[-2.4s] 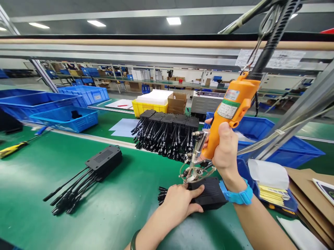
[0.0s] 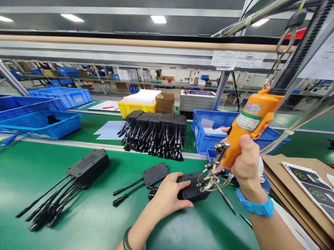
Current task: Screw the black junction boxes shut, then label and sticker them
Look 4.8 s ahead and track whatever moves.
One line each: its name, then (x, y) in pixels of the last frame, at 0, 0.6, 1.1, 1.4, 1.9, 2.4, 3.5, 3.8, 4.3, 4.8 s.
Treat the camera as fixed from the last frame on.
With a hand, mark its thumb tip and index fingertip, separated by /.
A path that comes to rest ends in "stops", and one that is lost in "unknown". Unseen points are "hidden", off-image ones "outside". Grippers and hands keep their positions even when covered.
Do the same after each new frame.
orange electric screwdriver: (246, 126) (266, 127) (236, 116) (231, 120) (241, 121) (219, 116) (242, 119) (232, 131) (258, 128) (203, 116)
right hand: (244, 135)/(226, 133) (263, 136)/(236, 129) (236, 121)/(219, 119) (229, 126)/(215, 126) (239, 127)/(222, 123) (218, 122)/(204, 121) (243, 132)/(220, 129) (226, 142)/(211, 140) (250, 141)/(226, 130) (200, 122)/(189, 120)

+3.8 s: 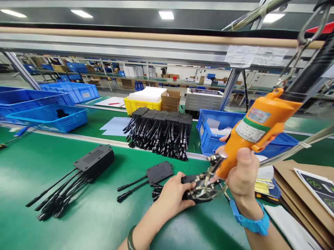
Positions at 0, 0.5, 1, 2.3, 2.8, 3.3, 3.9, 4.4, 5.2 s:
orange electric screwdriver: (249, 133) (283, 132) (216, 115) (229, 134) (242, 148) (292, 125) (258, 144) (310, 114) (239, 131)
black junction box with cables: (196, 187) (197, 188) (198, 188) hidden hidden (159, 170) stops
right hand: (241, 145)/(224, 142) (274, 146)/(242, 132) (213, 122)/(199, 120) (222, 145)/(207, 137) (231, 162)/(215, 152) (287, 137)/(256, 132) (251, 154)/(235, 149) (306, 132)/(262, 121) (236, 137)/(222, 136)

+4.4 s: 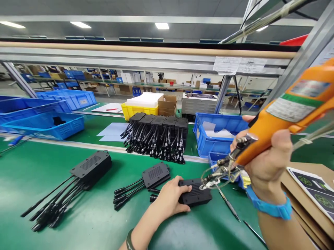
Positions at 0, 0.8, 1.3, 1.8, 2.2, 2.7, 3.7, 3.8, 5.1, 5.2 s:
orange electric screwdriver: (282, 117) (228, 133) (259, 109) (215, 130) (218, 138) (246, 127) (232, 139) (231, 142) (198, 131) (197, 131)
left hand: (189, 214)/(191, 189) (188, 214)/(192, 189) (191, 214)/(191, 187) (190, 212)/(192, 187) (191, 213)/(191, 188) (187, 212)/(189, 185) (193, 205)/(191, 186) stops
right hand: (279, 132)/(246, 123) (226, 138)/(214, 138) (252, 124)/(231, 119) (212, 136)/(202, 135) (215, 146)/(205, 141) (242, 137)/(223, 134) (228, 149)/(215, 145) (226, 150)/(214, 147) (197, 135)/(188, 136) (195, 138)/(186, 138)

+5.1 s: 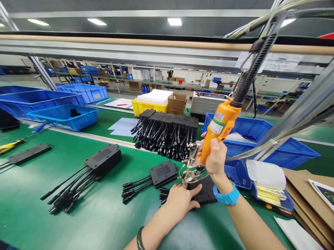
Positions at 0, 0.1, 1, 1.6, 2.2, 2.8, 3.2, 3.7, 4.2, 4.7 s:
orange electric screwdriver: (216, 132) (215, 133) (241, 143) (258, 160) (289, 144) (251, 144) (255, 159) (281, 123) (243, 138) (276, 133)
black junction box with cables: (202, 191) (202, 192) (200, 192) (199, 191) (164, 169) stops
black junction box with cables: hidden hidden hidden hidden (214, 195) (209, 192) stops
right hand: (216, 137)/(204, 137) (212, 140)/(201, 139) (236, 152)/(220, 146) (253, 171)/(232, 158) (282, 154)/(262, 144) (248, 149)/(233, 146) (248, 165)/(234, 159) (277, 132)/(253, 126) (242, 143)/(229, 141) (267, 143)/(247, 134)

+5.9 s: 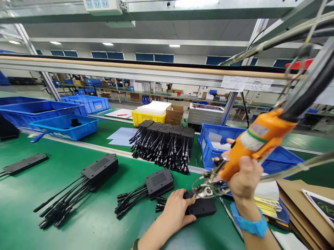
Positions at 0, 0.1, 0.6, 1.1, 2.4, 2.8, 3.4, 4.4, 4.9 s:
orange electric screwdriver: (249, 144) (257, 140) (234, 161) (257, 161) (242, 139) (225, 156) (234, 174) (244, 162) (243, 162)
black junction box with cables: (200, 204) (199, 203) (199, 203) (199, 204) (201, 204) (199, 202) (196, 200) (154, 178) (154, 178)
right hand: (239, 155)/(225, 152) (255, 151)/(234, 147) (228, 168)/(218, 160) (248, 173)/(231, 159) (234, 150)/(218, 149) (221, 163)/(209, 157) (227, 182)/(213, 168) (242, 166)/(229, 160) (240, 168)/(229, 163)

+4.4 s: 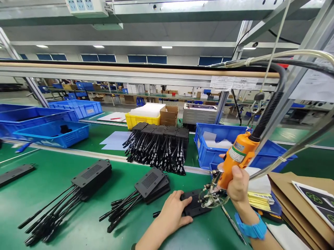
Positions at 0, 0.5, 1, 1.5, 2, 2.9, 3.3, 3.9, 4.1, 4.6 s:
orange electric screwdriver: (235, 160) (234, 160) (246, 165) (227, 150) (224, 155) (212, 151) (219, 158) (225, 159) (223, 161) (239, 151)
right hand: (233, 164)/(222, 158) (231, 166)/(221, 162) (241, 173)/(227, 161) (224, 155)/(214, 151) (221, 162)/(212, 159) (210, 155)/(203, 152) (216, 162)/(208, 157) (223, 165)/(212, 160) (221, 168)/(210, 164) (234, 163)/(219, 159)

